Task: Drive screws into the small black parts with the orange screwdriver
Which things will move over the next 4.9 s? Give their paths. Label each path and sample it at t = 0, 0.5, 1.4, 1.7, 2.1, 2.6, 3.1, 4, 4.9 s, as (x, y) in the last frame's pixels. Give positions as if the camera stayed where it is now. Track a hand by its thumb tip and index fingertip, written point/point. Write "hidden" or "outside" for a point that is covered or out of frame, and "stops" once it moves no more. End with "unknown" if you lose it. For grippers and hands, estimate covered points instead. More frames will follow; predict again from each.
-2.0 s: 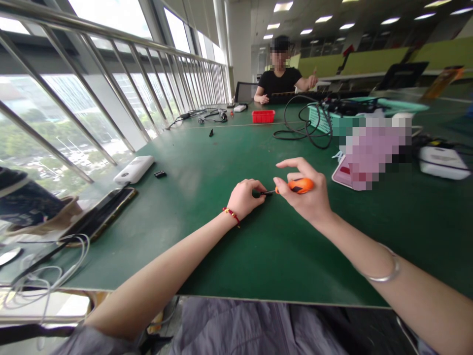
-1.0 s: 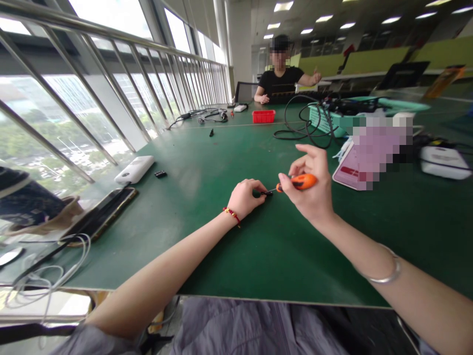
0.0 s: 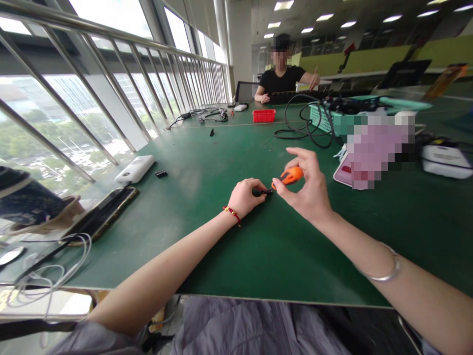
orange screwdriver: (286, 178) (294, 184) (284, 173) (293, 188) (295, 186) (304, 177) (288, 162) (302, 177) (286, 167)
right hand: (274, 183)/(287, 153) (275, 183)/(289, 151) (278, 182)/(286, 153) (275, 184)/(277, 175) (279, 180)/(284, 184) (292, 170)/(298, 183) (283, 171)/(295, 151) (286, 170)/(289, 168) (280, 176)/(296, 148)

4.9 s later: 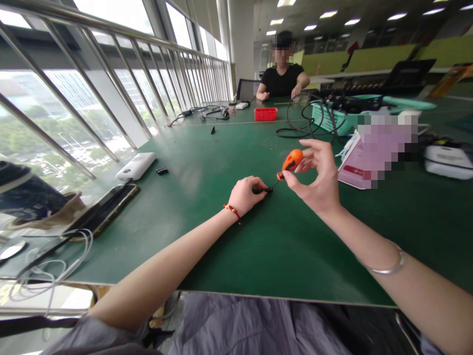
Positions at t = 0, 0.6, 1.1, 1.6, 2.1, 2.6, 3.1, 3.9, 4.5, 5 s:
orange screwdriver: (288, 165) (303, 175) (303, 177) (304, 178) (302, 172) (285, 188) (284, 189) (290, 187) (286, 190) (290, 184)
small black part: (263, 189) (262, 189) (261, 189) (262, 189) (261, 190) (261, 189) (263, 189) (266, 191) (266, 194) (240, 189)
left hand: (264, 194)/(266, 192) (263, 194)/(266, 192) (264, 193)/(265, 191) (264, 193)/(265, 191) (263, 194)/(265, 191) (264, 192)/(266, 190) (266, 191)/(265, 191) (264, 193)/(263, 192) (266, 197)/(265, 195) (240, 192)/(239, 192)
right hand: (282, 175)/(299, 146) (283, 172)/(298, 147) (286, 170)/(287, 172) (287, 167)/(294, 155) (288, 165)/(287, 158) (272, 191)/(268, 191) (273, 192)/(268, 191) (277, 191)/(271, 186) (274, 194)/(270, 194) (277, 188)/(274, 185)

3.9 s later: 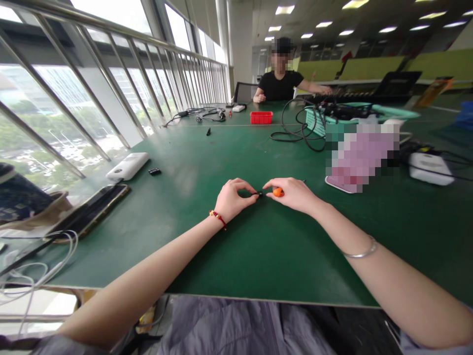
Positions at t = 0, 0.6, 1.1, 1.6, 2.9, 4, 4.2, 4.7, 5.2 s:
orange screwdriver: (282, 190) (278, 193) (282, 188) (278, 192) (275, 195) (280, 192) (280, 192) (291, 169) (287, 174)
small black part: (258, 194) (258, 197) (233, 192) (172, 190) (202, 191) (258, 197) stops
left hand: (256, 196)/(255, 195) (258, 199)/(257, 198) (232, 195)/(232, 194) (171, 189)/(168, 189) (204, 193)/(200, 193) (259, 201)/(259, 199) stops
right hand: (269, 194)/(264, 189) (266, 197)/(262, 197) (269, 191)/(266, 188) (268, 197)/(264, 195) (262, 199)/(258, 195) (267, 197)/(264, 198) (267, 199)/(265, 199) (278, 169)/(287, 169) (275, 171)/(284, 172)

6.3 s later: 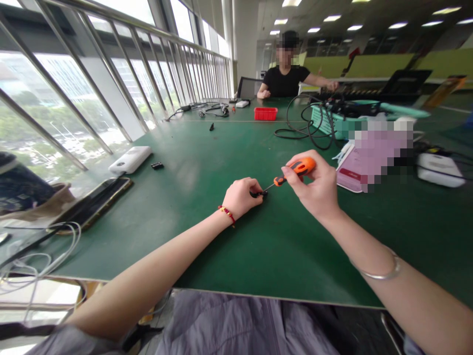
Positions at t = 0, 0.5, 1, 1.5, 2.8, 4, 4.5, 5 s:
orange screwdriver: (294, 172) (292, 171) (294, 172) (292, 173) (295, 179) (283, 190) (287, 186) (287, 188)
right hand: (282, 171)/(290, 171) (281, 171)/(289, 171) (282, 172)/(289, 171) (279, 174)/(288, 174) (278, 176)/(282, 168) (269, 188)/(284, 156) (270, 187)/(287, 154) (268, 186)/(282, 159)

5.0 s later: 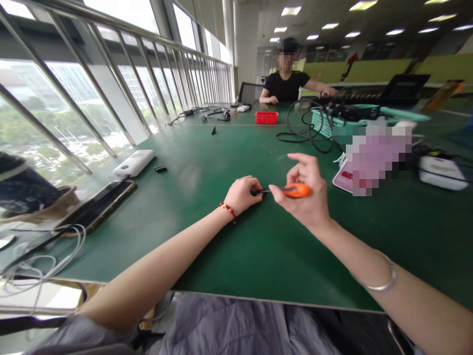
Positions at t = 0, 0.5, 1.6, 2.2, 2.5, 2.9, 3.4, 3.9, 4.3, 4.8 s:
orange screwdriver: (290, 190) (290, 192) (288, 182) (292, 187) (285, 179) (288, 185) (303, 182) (301, 181) (301, 181) (296, 169)
right hand: (271, 188)/(285, 162) (271, 188)/(283, 167) (277, 186)/(282, 165) (274, 185)/(287, 158) (275, 187)/(285, 157) (275, 185)/(279, 166) (293, 174)/(295, 185) (291, 173)/(294, 183) (285, 169)/(290, 171) (282, 176)/(297, 152)

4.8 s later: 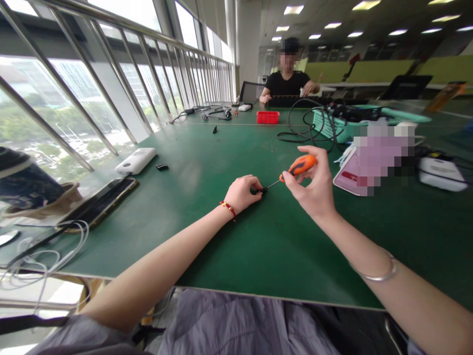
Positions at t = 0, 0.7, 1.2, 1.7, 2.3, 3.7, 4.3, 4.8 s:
orange screwdriver: (297, 169) (298, 183) (302, 181) (299, 185) (300, 183) (295, 172) (295, 176) (291, 167)
right hand: (283, 175)/(298, 152) (283, 175)/(296, 163) (284, 173)/(293, 164) (281, 177)/(290, 166) (281, 175)/(289, 165) (284, 178)/(295, 155) (284, 179)/(292, 160) (283, 178)/(296, 156)

